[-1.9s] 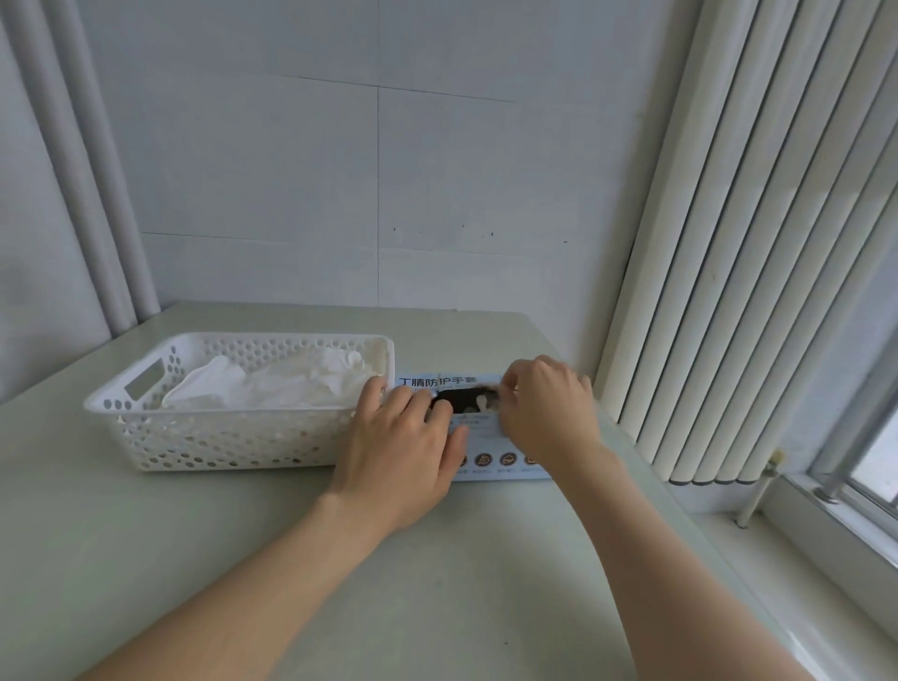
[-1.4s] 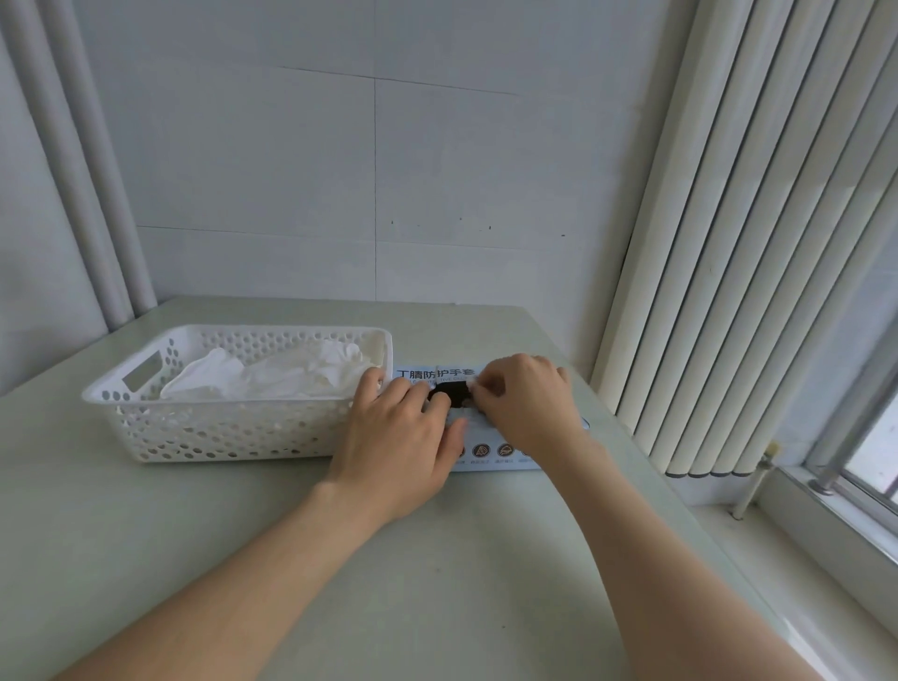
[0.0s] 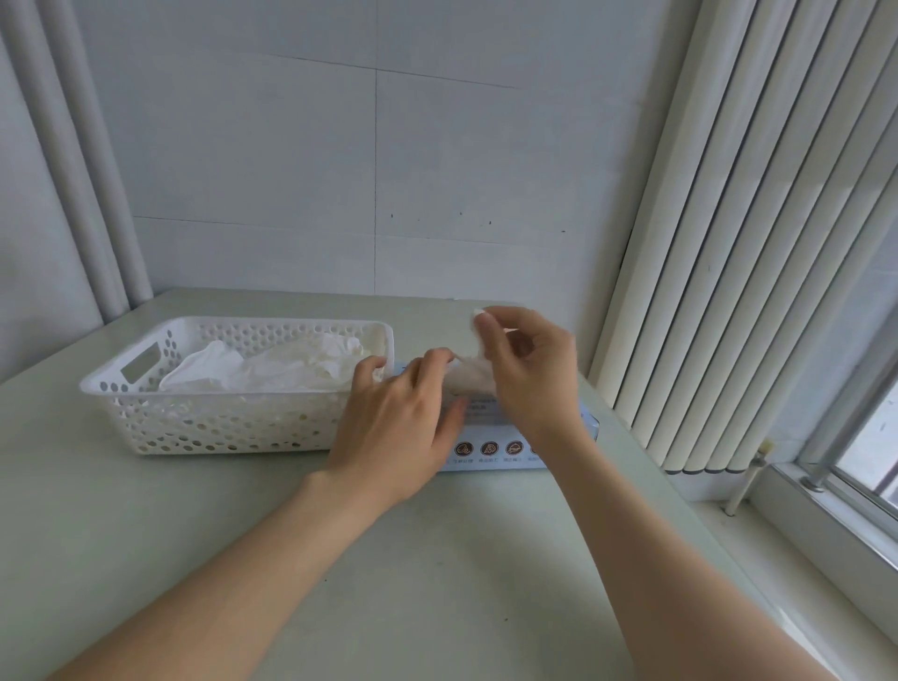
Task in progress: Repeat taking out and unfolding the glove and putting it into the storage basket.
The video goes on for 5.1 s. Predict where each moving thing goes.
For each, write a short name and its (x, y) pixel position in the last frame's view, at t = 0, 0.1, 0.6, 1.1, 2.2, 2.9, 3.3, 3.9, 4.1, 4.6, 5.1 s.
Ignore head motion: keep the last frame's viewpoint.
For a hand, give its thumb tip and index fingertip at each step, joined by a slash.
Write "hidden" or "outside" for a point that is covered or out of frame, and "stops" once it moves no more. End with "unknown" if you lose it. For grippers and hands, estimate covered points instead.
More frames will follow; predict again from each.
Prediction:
white disposable glove: (470, 374) (463, 368) (465, 366) (444, 370) (501, 345) (477, 357) (467, 364) (435, 365) (436, 366) (459, 382) (423, 388)
left hand: (457, 395)/(443, 363) (451, 381)/(438, 359) (462, 352)/(462, 359) (414, 321)/(407, 336) (480, 408)/(458, 386) (478, 395)/(442, 304) (428, 355)/(427, 337) (403, 343)/(403, 333) (402, 342)/(414, 333) (427, 341)/(428, 346) (371, 305)/(379, 336)
right hand: (485, 316)/(477, 325) (460, 330)/(453, 335) (473, 371)/(468, 338) (479, 401)/(461, 378) (556, 303)/(538, 309) (518, 314)/(524, 320) (506, 303)/(509, 329) (440, 371)/(442, 336) (474, 352)/(457, 347) (508, 343)/(483, 331) (472, 363)/(457, 370)

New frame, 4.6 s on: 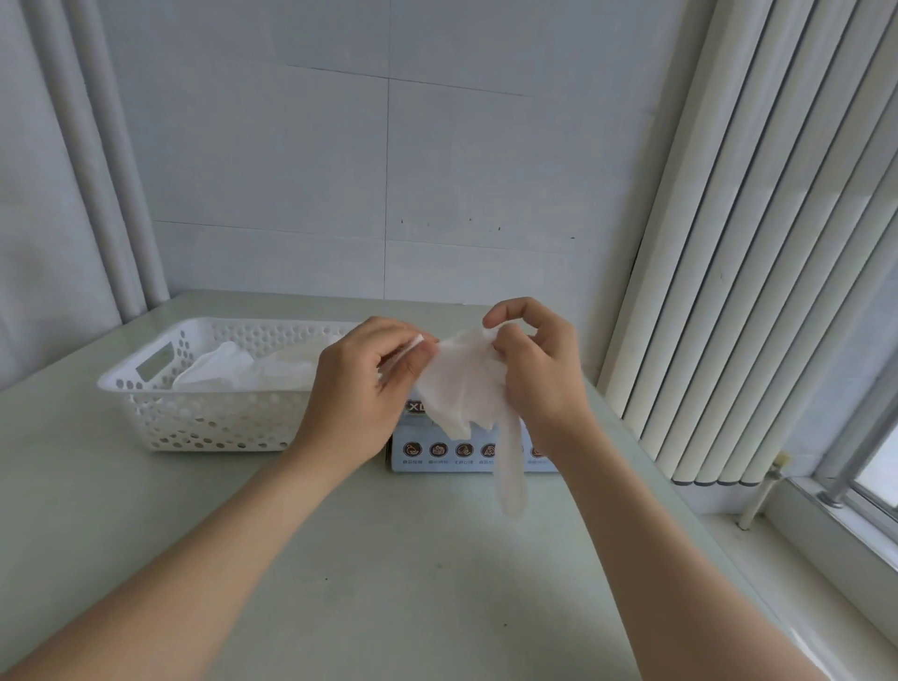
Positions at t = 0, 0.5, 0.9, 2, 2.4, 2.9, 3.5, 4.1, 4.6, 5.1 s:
white disposable glove: (463, 385) (426, 391) (408, 406) (306, 344) (276, 342) (258, 356) (279, 358) (295, 358) stops
white disposable glove: hidden hidden hidden hidden (515, 383) (515, 383) (515, 383) (515, 383) (485, 383) (486, 378)
left hand: (431, 344)/(433, 349) (378, 308)/(385, 338) (377, 292)/(342, 350) (273, 255)/(261, 269) (230, 276)/(221, 295) (202, 303)/(185, 300) (288, 377)/(300, 357) (286, 319)/(313, 331) (423, 398)/(429, 396) (439, 407)/(438, 402)
right hand: (513, 347)/(488, 335) (476, 366)/(461, 373) (466, 369)/(455, 396) (392, 300)/(389, 310) (340, 302)/(347, 313) (357, 324)/(356, 314) (345, 380)/(347, 365) (373, 330)/(346, 331) (469, 391)/(460, 365) (483, 375)/(472, 363)

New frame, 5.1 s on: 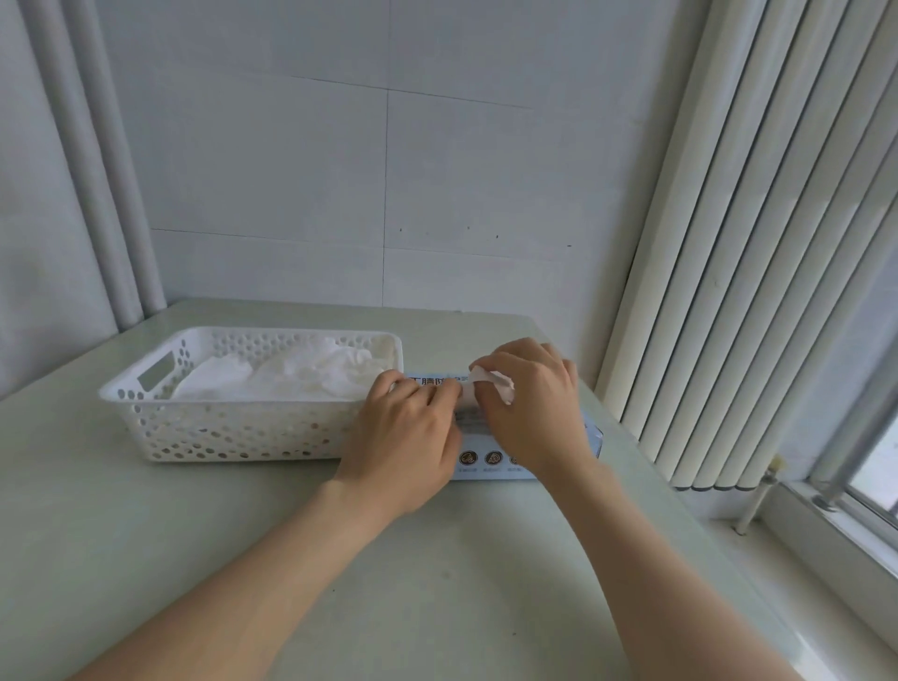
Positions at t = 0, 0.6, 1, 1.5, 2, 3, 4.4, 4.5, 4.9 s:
white disposable glove: (488, 385) (489, 367) (473, 374) (410, 366) (417, 418) (407, 422) (393, 395) (389, 388) (339, 361)
left hand: (443, 414)/(442, 410) (449, 410)/(452, 401) (452, 382)/(444, 376) (361, 325)/(359, 343) (431, 343)/(436, 344) (401, 336)/(418, 337) (356, 305)/(349, 318) (349, 301)/(343, 319) (290, 279)/(287, 298)
right hand: (486, 383)/(475, 371) (513, 318)/(503, 347) (448, 360)/(449, 367) (485, 399)/(476, 408) (434, 358)/(430, 355) (424, 406)/(430, 366) (440, 367)/(443, 382) (439, 354)/(442, 366) (398, 317)/(395, 325)

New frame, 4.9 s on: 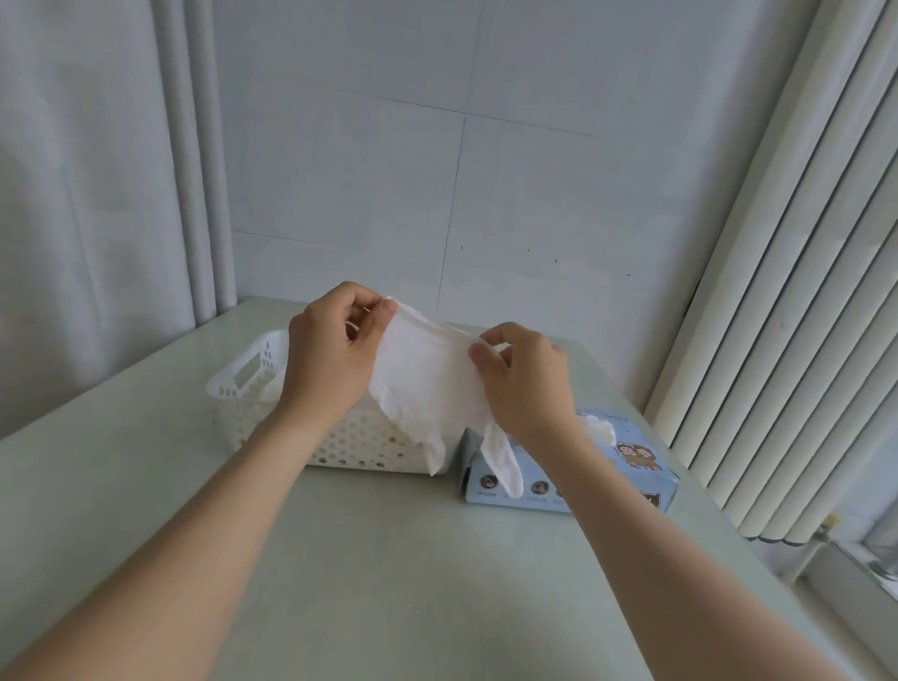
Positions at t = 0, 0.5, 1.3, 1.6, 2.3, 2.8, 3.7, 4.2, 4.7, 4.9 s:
light blue glove box: (567, 459) (567, 459) (567, 459) (567, 459) (566, 456) (572, 460) (592, 471) (593, 473) (581, 479) (585, 479)
white disposable glove: (432, 382) (377, 366) (378, 381) (386, 390) stops
white disposable glove: (599, 430) (599, 430) (599, 430) (599, 430) (565, 421) (561, 426) (588, 410) (546, 423) (514, 401) (517, 402)
left hand: (390, 298)/(381, 315) (318, 302)/(311, 313) (371, 388)/(368, 395) (368, 367)/(336, 403) (465, 450)/(519, 427) (515, 454)/(543, 437) (529, 447)/(565, 387) (516, 396)/(523, 407) (463, 364)/(467, 371) (463, 366)/(472, 374)
right hand: (481, 342)/(477, 348) (448, 339)/(435, 323) (397, 401)/(394, 362) (412, 366)/(408, 366) (575, 427)/(555, 409) (575, 407)/(565, 401) (618, 378)/(613, 373) (559, 439)/(560, 385) (565, 437)/(563, 450) (568, 433)/(580, 456)

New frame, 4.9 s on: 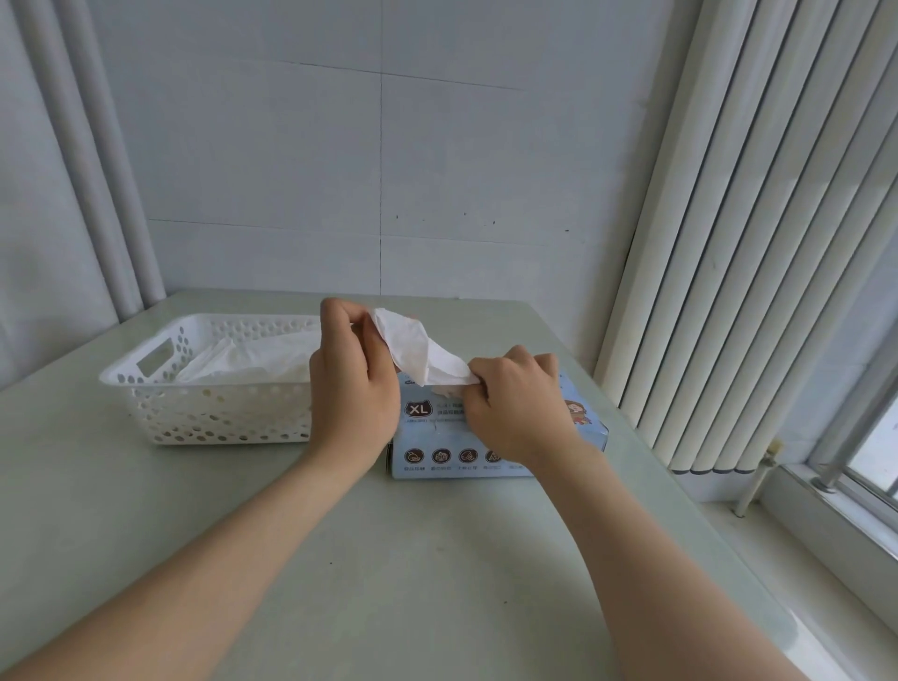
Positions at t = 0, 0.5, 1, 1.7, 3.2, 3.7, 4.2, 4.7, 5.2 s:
white disposable glove: (420, 354) (452, 381) (524, 344) (579, 337) (415, 385) (431, 443) (430, 424) (413, 387) (342, 350)
left hand: (364, 325)/(371, 331) (443, 360)/(447, 349) (472, 427)/(457, 381) (475, 420)/(474, 380) (383, 302)/(389, 309) (409, 317)/(413, 341) (412, 326)/(411, 349) (375, 300)/(381, 322) (283, 266)/(279, 289)
right hand: (485, 383)/(496, 402) (466, 356)/(459, 352) (532, 349)/(523, 330) (560, 345)/(555, 348) (429, 364)/(452, 331) (450, 342)/(442, 375) (468, 365)/(433, 360) (432, 361)/(437, 373) (367, 309)/(390, 309)

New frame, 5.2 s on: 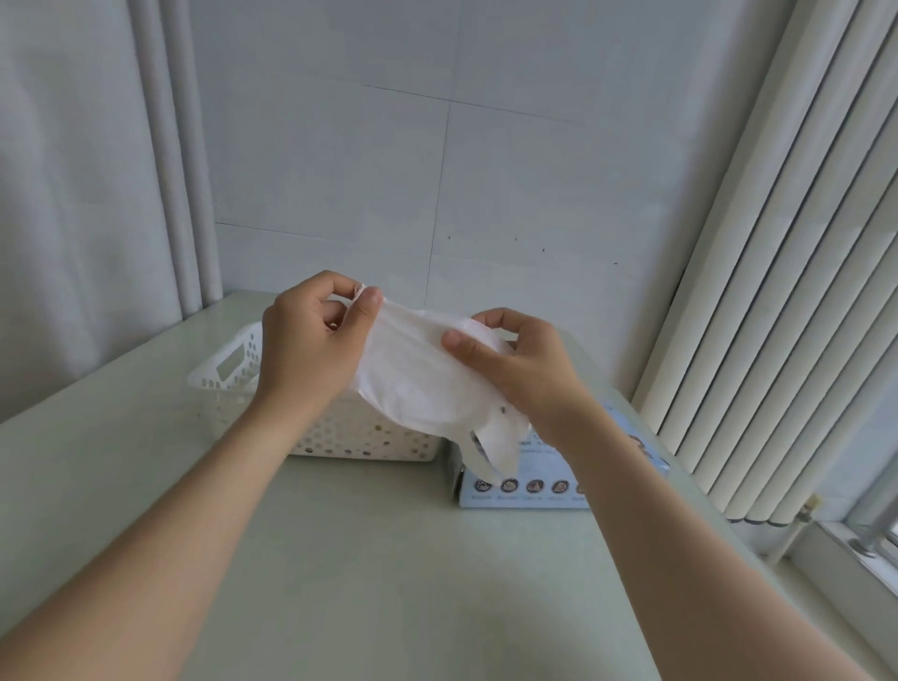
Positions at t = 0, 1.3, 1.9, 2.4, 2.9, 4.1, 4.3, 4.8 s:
white disposable glove: (428, 376) (375, 386) (369, 381) (366, 379) (380, 372) stops
white disposable glove: (509, 409) (509, 409) (509, 409) (509, 409) (509, 409) (563, 375) (558, 373) (518, 373)
left hand: (373, 289)/(364, 309) (339, 377)/(358, 372) (350, 390)/(359, 379) (366, 395)/(367, 371) (423, 340)/(442, 341) (498, 423)/(561, 387) (537, 416)/(553, 371) (511, 330)/(513, 349)
right hand: (450, 337)/(466, 337) (336, 370)/(349, 368) (408, 387)/(365, 368) (393, 389)/(391, 376) (509, 338)/(472, 328) (587, 349)/(566, 355) (584, 329)/(562, 334) (528, 346)/(547, 322)

